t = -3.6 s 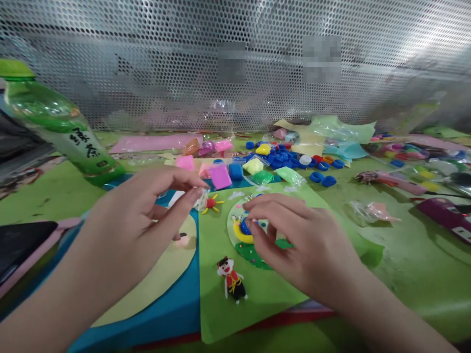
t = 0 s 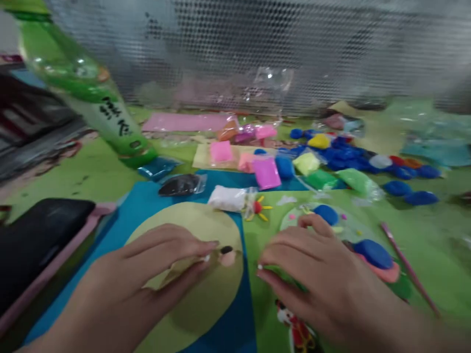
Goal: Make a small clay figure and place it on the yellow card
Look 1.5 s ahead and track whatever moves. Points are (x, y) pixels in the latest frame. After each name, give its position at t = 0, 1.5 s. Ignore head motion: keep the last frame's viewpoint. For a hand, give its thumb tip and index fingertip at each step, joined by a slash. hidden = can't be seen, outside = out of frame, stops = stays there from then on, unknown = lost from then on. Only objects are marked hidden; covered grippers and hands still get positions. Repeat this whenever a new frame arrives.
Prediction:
tiny white clay ball: (260, 267) (252, 257)
left hand: (206, 267)/(206, 261) (223, 290)/(217, 241)
right hand: (266, 261)/(264, 271) (255, 252)/(253, 256)

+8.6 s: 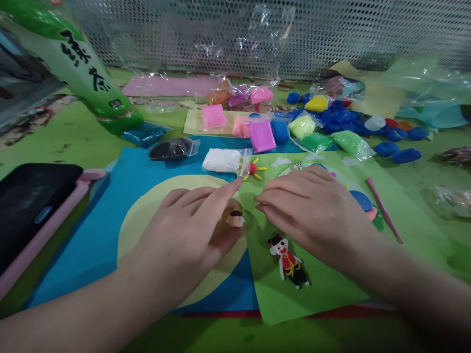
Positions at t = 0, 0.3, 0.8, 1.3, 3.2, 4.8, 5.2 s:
small peach clay head with black hair: (235, 218) (236, 217) (245, 220) (244, 223) hidden (266, 241) (267, 244)
left hand: (234, 225)/(241, 186) (237, 220)/(241, 187) (255, 242)/(251, 205) (225, 218)/(228, 209) unknown

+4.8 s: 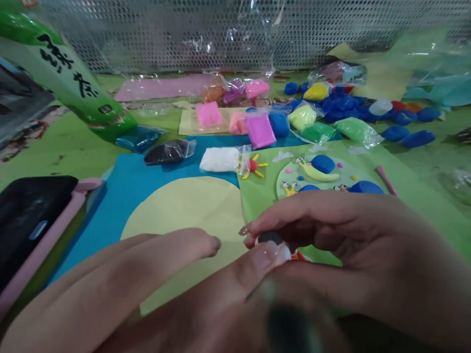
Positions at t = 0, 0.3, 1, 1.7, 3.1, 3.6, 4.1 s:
tiny white clay ball: (285, 252) (283, 254) (282, 255) (283, 245) (273, 249) (277, 246) hidden
tiny white clay ball: hidden hidden (266, 258) (266, 245) hidden hidden (272, 257)
right hand: (236, 287)/(212, 237) (262, 272)/(248, 243) (268, 297)/(246, 246) (272, 264)/(252, 226) (254, 248)/(243, 232) (259, 236)/(248, 233) (269, 255)/(247, 216)

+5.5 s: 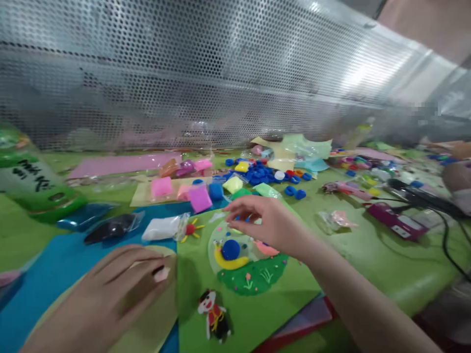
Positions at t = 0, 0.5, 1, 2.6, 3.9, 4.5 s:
bag of black clay: (112, 228) (112, 228) (112, 228) (112, 228) (190, 250) (192, 254)
right hand: (230, 225)/(225, 215) (250, 206)/(248, 205) (264, 197)/(264, 193) (275, 202)/(279, 200) (219, 253)/(209, 255) (221, 246)/(212, 249)

